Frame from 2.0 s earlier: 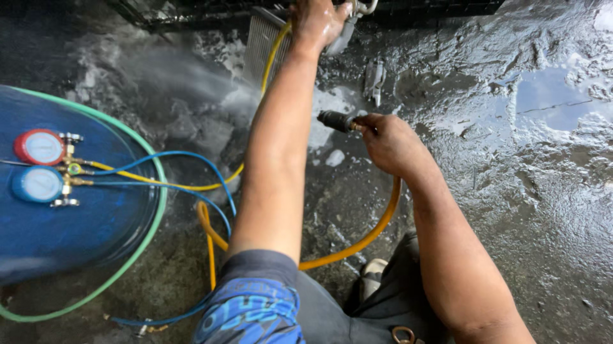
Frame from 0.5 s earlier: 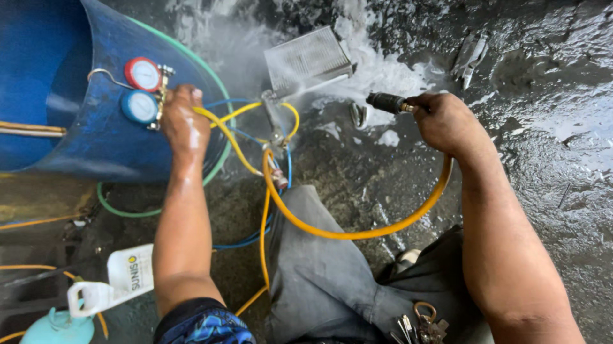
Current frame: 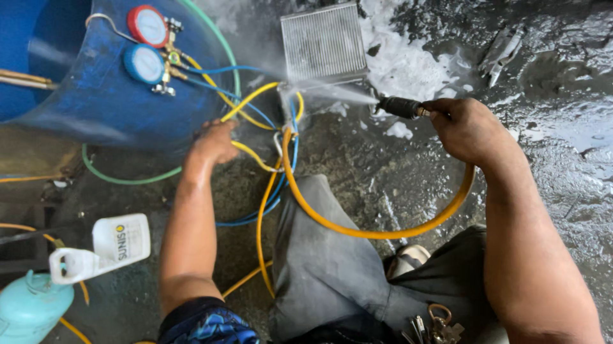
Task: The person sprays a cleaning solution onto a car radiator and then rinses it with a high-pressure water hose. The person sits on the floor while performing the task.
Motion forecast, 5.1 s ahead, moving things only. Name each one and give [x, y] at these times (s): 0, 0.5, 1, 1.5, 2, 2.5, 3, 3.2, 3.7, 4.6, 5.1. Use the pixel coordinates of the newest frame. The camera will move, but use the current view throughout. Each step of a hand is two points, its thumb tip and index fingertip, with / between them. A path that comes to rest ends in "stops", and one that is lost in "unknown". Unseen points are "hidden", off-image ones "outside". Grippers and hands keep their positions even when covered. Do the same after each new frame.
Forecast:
silver finned radiator core with pipes: [323, 44] [338, 49] [327, 55] [329, 60] [315, 54] [306, 16] outside outside outside outside outside
black spray nozzle with orange hose: [400, 107] [390, 114] [393, 104] [393, 106] [394, 105] [477, 58] [500, 53] [526, 61] [393, 70] [432, 38] [405, 56]
left hand: [236, 144]/[239, 123] [318, 125]/[314, 129] [293, 162]/[287, 151] [293, 164]/[288, 160] [284, 160]/[282, 156] [271, 86]/[261, 76] [245, 58]/[246, 52] [228, 30]/[224, 23] outside outside outside
right hand: [436, 116]/[426, 107] [421, 121]/[412, 112] [430, 115]/[422, 105] [428, 117]/[422, 104] [434, 117]/[430, 106] [529, 84]/[515, 67] [561, 75]/[554, 60] [568, 75]/[562, 63] [442, 93]/[440, 71] [466, 68]/[463, 50] [442, 77]/[440, 63]

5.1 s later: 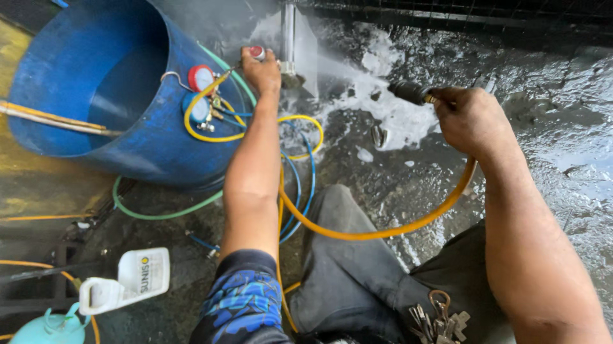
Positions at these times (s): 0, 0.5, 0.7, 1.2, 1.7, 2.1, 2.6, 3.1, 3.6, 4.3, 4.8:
silver finned radiator core with pipes: [297, 46] [297, 81] [296, 86] [300, 92] [299, 93] [298, 94] [300, 95] [297, 95] stops
black spray nozzle with orange hose: [409, 93] [424, 95] [402, 116] [375, 110] [364, 119] [374, 121] [381, 114] [378, 129] [375, 125] [384, 118] [386, 116]
left hand: [270, 50]/[257, 51] [206, 61]/[194, 64] [183, 58]/[185, 74] [198, 69]/[196, 81] [199, 71]/[196, 82] [199, 74]/[196, 82] [197, 75]/[195, 84] [196, 78]/[192, 86] [197, 81]/[193, 89] [199, 84]/[193, 91] [200, 87]/[193, 91]
right hand: [440, 105]/[436, 96] [453, 105]/[448, 96] [434, 123]/[428, 118] [402, 120]/[396, 109] [391, 120]/[384, 113] [397, 122]/[394, 116] [400, 122]/[395, 118] [400, 130]/[395, 127] [393, 130]/[390, 126] [401, 123]/[398, 119] [404, 123]/[398, 118]

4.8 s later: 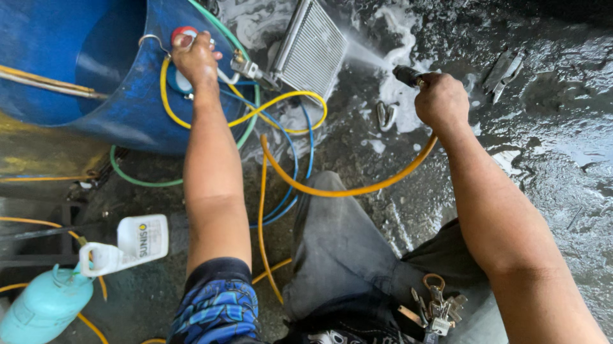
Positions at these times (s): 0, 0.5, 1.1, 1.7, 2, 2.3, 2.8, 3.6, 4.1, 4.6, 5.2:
black spray nozzle with orange hose: [409, 76] [399, 70] [391, 64] [405, 76] [400, 74] [406, 77] [398, 95] [405, 88] [398, 96] [400, 93] [401, 88]
right hand: [428, 86]/[422, 80] [418, 81]/[415, 75] [413, 77]/[411, 68] [426, 86]/[420, 79] [420, 87]/[419, 81] [426, 87]/[423, 81] [418, 102]/[417, 98] [422, 97]/[419, 93] [419, 100]/[417, 96] [421, 98]/[419, 93] [423, 95]/[422, 90]

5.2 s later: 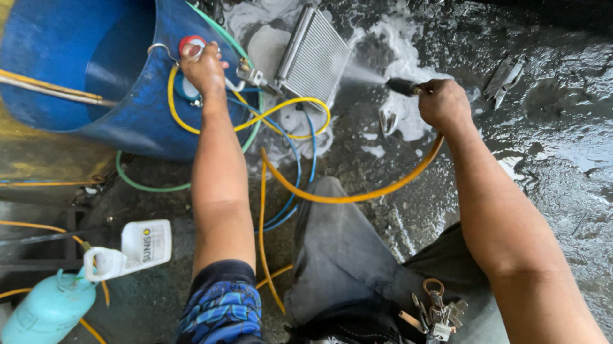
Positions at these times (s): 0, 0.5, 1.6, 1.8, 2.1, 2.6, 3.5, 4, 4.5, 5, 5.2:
silver finned radiator core with pipes: [313, 59] [315, 59] [315, 58] [313, 59] [314, 60] [313, 61] [315, 60] [308, 53] [305, 53] [308, 26] [302, 41]
black spray nozzle with orange hose: [403, 87] [403, 77] [375, 83] [366, 92] [367, 94] [388, 104] [370, 92] [326, 115] [400, 58] [393, 62] [424, 50]
left hand: [213, 41]/[204, 45] [215, 43]/[207, 46] [213, 44]/[205, 47] [213, 46]/[205, 50] [213, 47]/[205, 51] [213, 48]/[205, 53] [214, 51]/[203, 52] [208, 50]/[182, 45] [196, 48]/[169, 52] [238, 46]/[194, 27] [234, 78]/[195, 61]
right hand: [426, 93]/[425, 89] [418, 87]/[420, 83] [398, 91]/[397, 84] [391, 100]/[387, 92] [391, 100]/[389, 95] [406, 106]/[407, 105] [398, 98]/[393, 89] [363, 132]/[353, 109] [424, 74]/[423, 68] [426, 71]/[423, 61] [452, 59]/[449, 51]

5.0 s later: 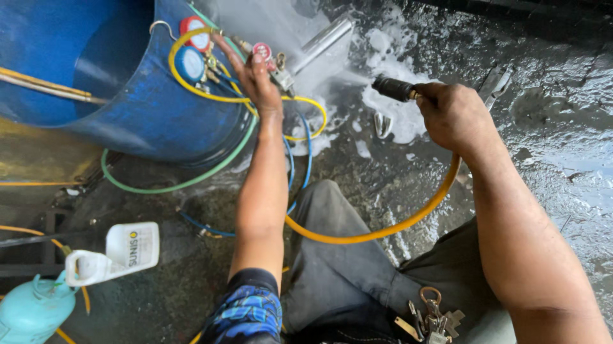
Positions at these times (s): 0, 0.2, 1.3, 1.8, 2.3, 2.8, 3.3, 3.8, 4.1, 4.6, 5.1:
silver finned radiator core with pipes: [321, 50] [312, 62] [321, 82] [338, 73] [336, 76] [333, 83] [331, 82] [331, 79] [332, 79] [335, 79] [334, 84]
black spray nozzle with orange hose: [395, 89] [421, 82] [430, 99] [432, 90] [410, 102] [379, 124] [379, 112] [410, 77] [412, 87] [423, 105] [409, 125]
left hand: [255, 59]/[214, 38] [247, 88]/[209, 69] [261, 167]/[271, 161] [244, 154]/[257, 146] [240, 159]/[246, 154] [239, 170]/[244, 161] [239, 173]/[247, 163] [238, 171]/[249, 157] [240, 168]/[246, 159] [237, 168]/[244, 157] [236, 166]/[244, 157]
right hand: [424, 99]/[420, 91] [446, 92]/[442, 85] [454, 107]/[451, 101] [456, 105]/[452, 95] [438, 112]/[435, 104] [406, 138]/[404, 127] [404, 124]/[400, 112] [430, 88]/[427, 83] [431, 96]/[430, 93] [437, 115]/[437, 112] [425, 131]/[423, 128]

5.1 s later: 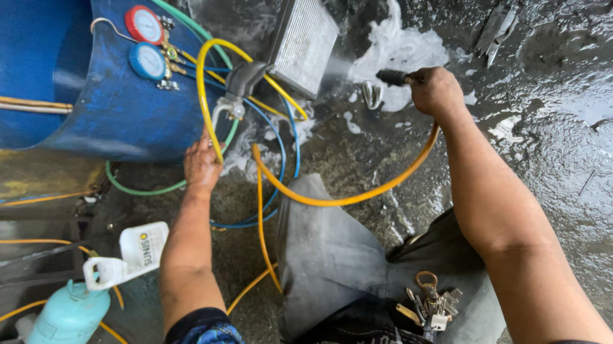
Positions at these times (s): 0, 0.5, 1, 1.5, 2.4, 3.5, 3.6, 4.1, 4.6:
black spray nozzle with orange hose: [394, 77] [383, 93] [380, 93] [363, 85] [370, 101] [356, 82] [354, 82] [361, 87] [379, 83]
right hand: [412, 82]/[411, 77] [402, 96]/[403, 92] [398, 95]/[397, 91] [384, 90]/[381, 83] [387, 105]/[386, 105] [375, 88]/[375, 86] [374, 89]/[373, 86] [380, 91]/[379, 92] [398, 89]/[398, 85]

